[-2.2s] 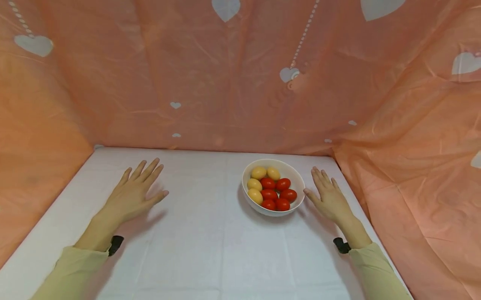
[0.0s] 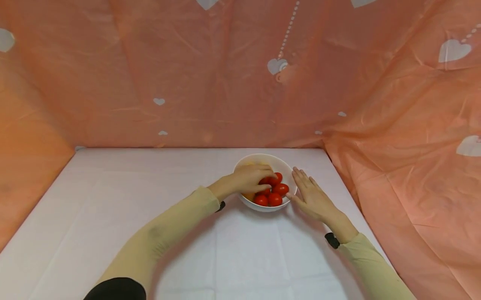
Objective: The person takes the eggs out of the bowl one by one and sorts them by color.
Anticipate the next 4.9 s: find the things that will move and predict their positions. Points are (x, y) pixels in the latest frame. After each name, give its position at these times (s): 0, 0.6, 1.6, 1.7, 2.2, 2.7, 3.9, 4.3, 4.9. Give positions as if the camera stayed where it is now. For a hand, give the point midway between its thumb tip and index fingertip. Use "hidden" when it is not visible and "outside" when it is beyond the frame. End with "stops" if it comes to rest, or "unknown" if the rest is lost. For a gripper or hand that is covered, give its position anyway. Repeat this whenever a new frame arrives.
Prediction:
red egg: (277, 178) (275, 177) (275, 177) (274, 176) (270, 170) (250, 168) (151, 175) (125, 178) (118, 179)
left hand: (271, 184) (274, 181) (274, 179) (274, 178) (271, 173) (249, 170) (150, 176) (125, 179) (119, 181)

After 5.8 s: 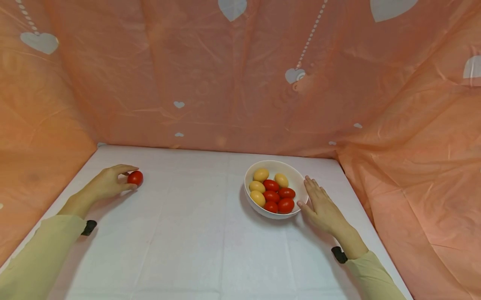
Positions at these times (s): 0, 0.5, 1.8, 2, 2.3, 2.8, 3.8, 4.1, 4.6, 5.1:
red egg: (286, 193) (286, 193) (286, 193) (286, 193) (286, 193) (286, 193) (288, 194) (287, 193) (283, 189) (278, 183)
left hand: (135, 178) (146, 171) (250, 167) (264, 173) (279, 181) (287, 191) (286, 194) (286, 194) (284, 191) (278, 186)

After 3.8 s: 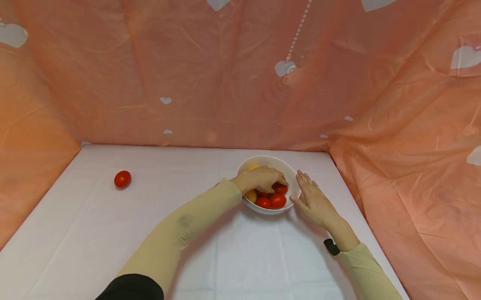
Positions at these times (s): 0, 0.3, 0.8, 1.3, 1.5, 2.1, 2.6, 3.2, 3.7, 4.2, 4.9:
red egg: (280, 189) (280, 189) (276, 185) (270, 179) (266, 173) (228, 163) (196, 159) (162, 166) (144, 175) (137, 177) (136, 177)
left hand: (279, 190) (279, 189) (277, 187) (270, 182) (264, 176) (227, 165) (195, 162) (159, 168) (143, 176) (137, 178) (136, 178)

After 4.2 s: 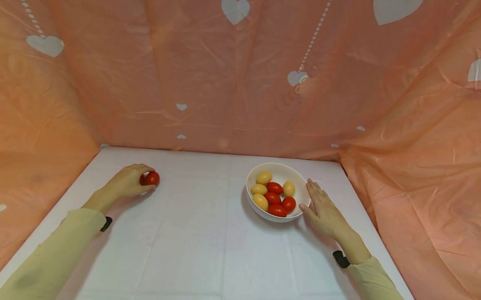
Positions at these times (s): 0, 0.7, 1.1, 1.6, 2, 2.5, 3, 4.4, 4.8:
left hand: (151, 180) (150, 180) (156, 176) (177, 169) (201, 167) (237, 167) (272, 179) (290, 207) (291, 207)

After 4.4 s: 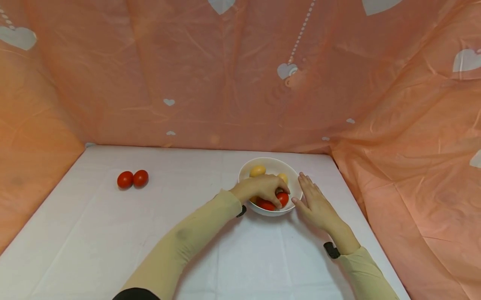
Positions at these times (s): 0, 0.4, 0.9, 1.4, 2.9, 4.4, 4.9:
red egg: (282, 199) (282, 199) (282, 196) (279, 188) (209, 165) (156, 177) (150, 177)
left hand: (283, 201) (283, 201) (284, 199) (280, 190) (209, 167) (155, 179) (150, 178)

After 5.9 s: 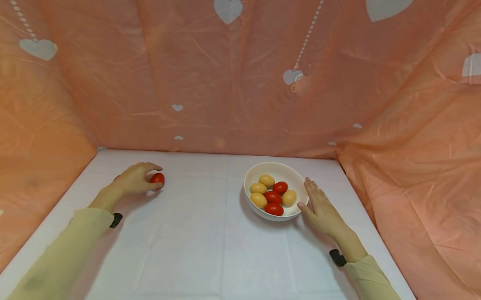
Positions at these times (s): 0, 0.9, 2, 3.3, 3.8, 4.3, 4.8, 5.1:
red egg: (280, 188) (280, 188) (280, 188) (280, 188) (279, 186) (277, 180) (265, 174) (252, 173)
left hand: (159, 178) (207, 173) (274, 181) (280, 190) (280, 187) (278, 182) (265, 176) (252, 174)

